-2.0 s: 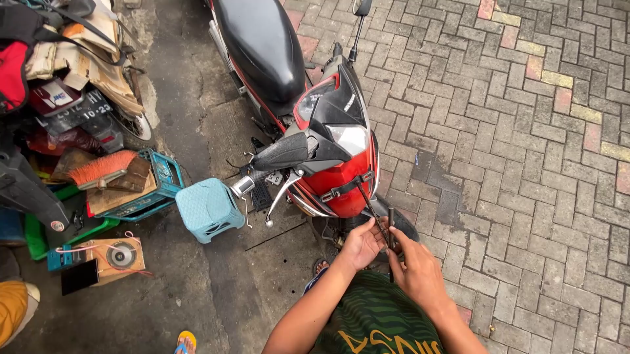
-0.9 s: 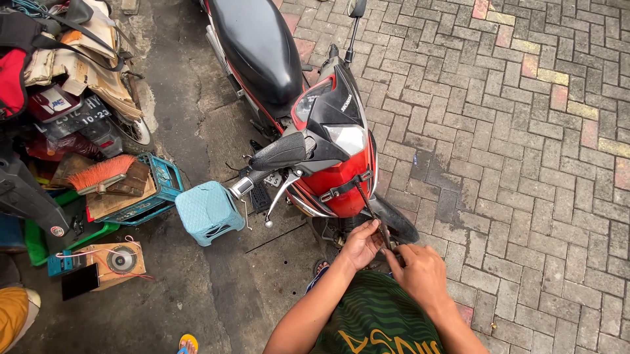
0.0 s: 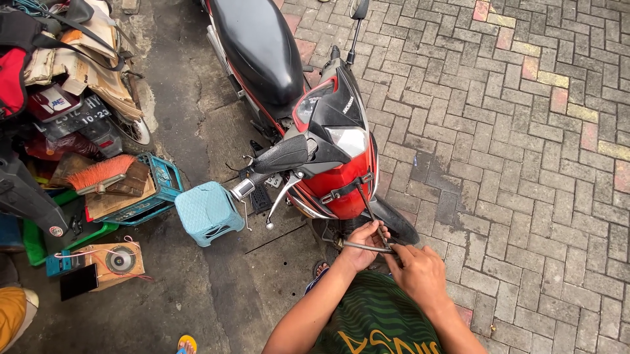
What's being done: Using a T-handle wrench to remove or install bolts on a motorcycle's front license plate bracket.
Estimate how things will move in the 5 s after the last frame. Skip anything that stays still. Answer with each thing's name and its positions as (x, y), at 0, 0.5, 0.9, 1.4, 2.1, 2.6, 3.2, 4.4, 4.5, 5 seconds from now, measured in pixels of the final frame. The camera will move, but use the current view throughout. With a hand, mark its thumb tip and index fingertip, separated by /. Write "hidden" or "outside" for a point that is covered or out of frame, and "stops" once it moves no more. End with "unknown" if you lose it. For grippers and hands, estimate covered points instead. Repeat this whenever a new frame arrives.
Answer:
right hand: (386, 254)/(394, 247) (388, 247)/(400, 256) (395, 251)/(387, 238) (382, 250)/(397, 258) (395, 251)/(388, 237) (380, 250)/(396, 252) (383, 240)/(403, 212) (373, 248)/(385, 211) (375, 247)/(393, 207) (380, 254)/(374, 238)

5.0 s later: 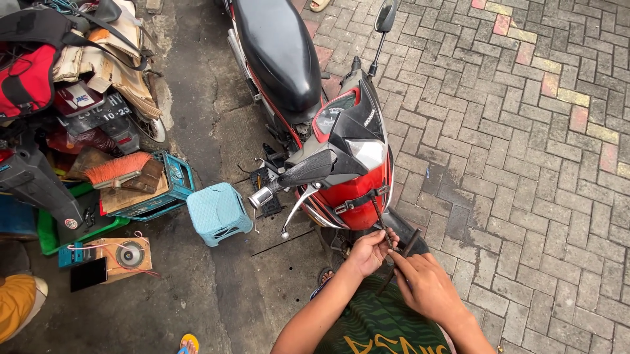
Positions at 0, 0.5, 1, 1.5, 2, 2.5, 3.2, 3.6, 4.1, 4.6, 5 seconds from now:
dark metal T-handle wrench: (388, 237) (388, 241) (387, 243) (395, 242) (400, 249) (397, 245) (403, 236) (397, 231) (397, 234) stops
left hand: (384, 232)/(392, 231) (387, 232)/(390, 235) (388, 234)/(391, 236) (346, 250)/(354, 248) (329, 284)/(335, 281) (374, 270)/(369, 249) (403, 240)/(409, 236) stops
right hand: (396, 271)/(391, 254) (398, 272)/(406, 270) (393, 269)/(395, 259) (413, 262)/(413, 258) (424, 262)/(416, 260) (419, 263)/(411, 260) (423, 272)/(412, 271) (403, 257)/(423, 249) (417, 246)/(439, 239) (408, 264)/(417, 241) (414, 256)/(413, 274)

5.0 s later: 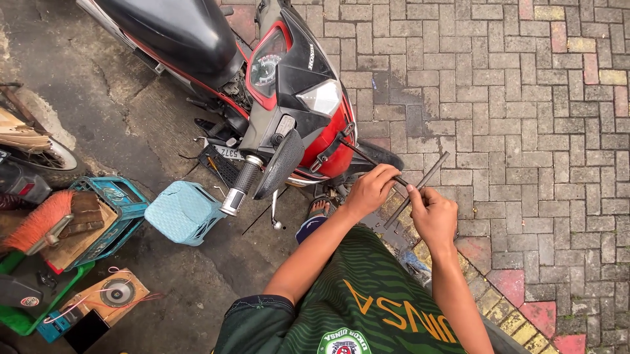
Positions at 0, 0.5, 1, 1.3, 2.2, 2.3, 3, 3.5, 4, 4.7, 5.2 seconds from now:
right hand: (410, 189)/(415, 206) (412, 199)/(412, 182) (412, 187)/(438, 167) (416, 196)/(415, 173) (425, 189)/(425, 170) (424, 187)/(424, 170) (423, 188)/(421, 184) (408, 191)/(417, 181) (403, 188)/(413, 196) (409, 180)/(415, 184) (412, 165)/(412, 166)

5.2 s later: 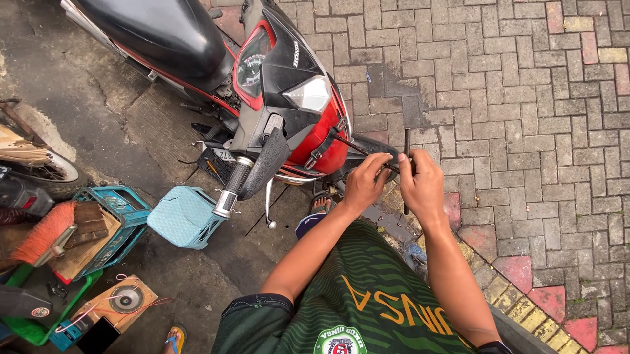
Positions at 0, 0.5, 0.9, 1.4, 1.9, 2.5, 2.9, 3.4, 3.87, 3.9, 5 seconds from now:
dark metal T-handle wrench: (384, 163) (386, 159) (388, 155) (387, 153) (384, 162) (387, 160) (389, 160) (383, 182) (373, 182) stops
left hand: (388, 168)/(393, 158) (384, 164)/(390, 151) (382, 164)/(389, 147) (379, 164)/(386, 146) (371, 169)/(376, 153) (323, 169)/(319, 156) (322, 163)/(315, 150) (315, 158)/(309, 154) stops
right hand: (404, 155)/(404, 156) (410, 146)/(399, 160) (417, 140)/(401, 156) (415, 140)/(403, 157) (391, 166)/(393, 162) (405, 159)/(393, 158) (406, 161)/(396, 159) (400, 190)/(388, 186) (390, 191)/(379, 189) (390, 191)/(379, 189) (390, 185)/(380, 180)

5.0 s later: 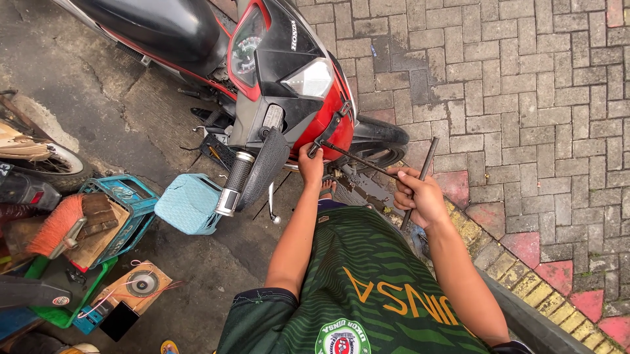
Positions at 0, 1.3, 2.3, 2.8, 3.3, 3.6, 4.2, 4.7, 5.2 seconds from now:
dark metal T-handle wrench: (385, 172) (377, 182) (375, 178) (379, 179) (376, 177) (379, 175) (377, 176) (379, 174) (374, 174)
left hand: (320, 149)/(311, 143) (347, 159)/(351, 155) stops
right hand: (400, 174)/(389, 169) (400, 211)/(397, 197) (400, 201)/(392, 196) (398, 186)/(407, 201) (403, 200)/(398, 184) (392, 189)/(402, 181) (407, 193)/(402, 176) (395, 189)/(409, 199) (401, 190)/(405, 180)

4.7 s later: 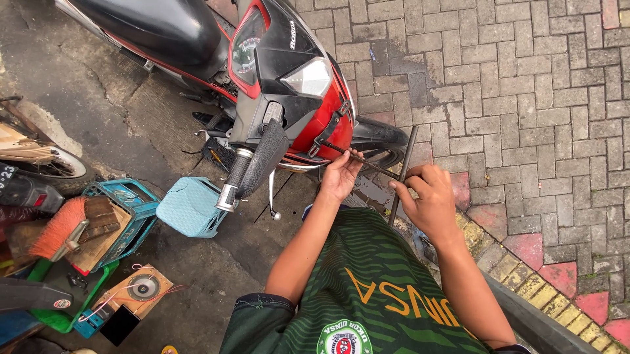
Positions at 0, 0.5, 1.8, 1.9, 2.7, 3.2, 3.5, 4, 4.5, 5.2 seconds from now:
right hand: (393, 180)/(406, 191) (398, 181)/(402, 171) (404, 178)/(395, 170) (402, 182)/(394, 171) (404, 184)/(397, 165) (397, 181)/(403, 181) (405, 178)/(405, 181) (395, 184)/(403, 170) (411, 177)/(398, 166) (395, 177)/(404, 174)

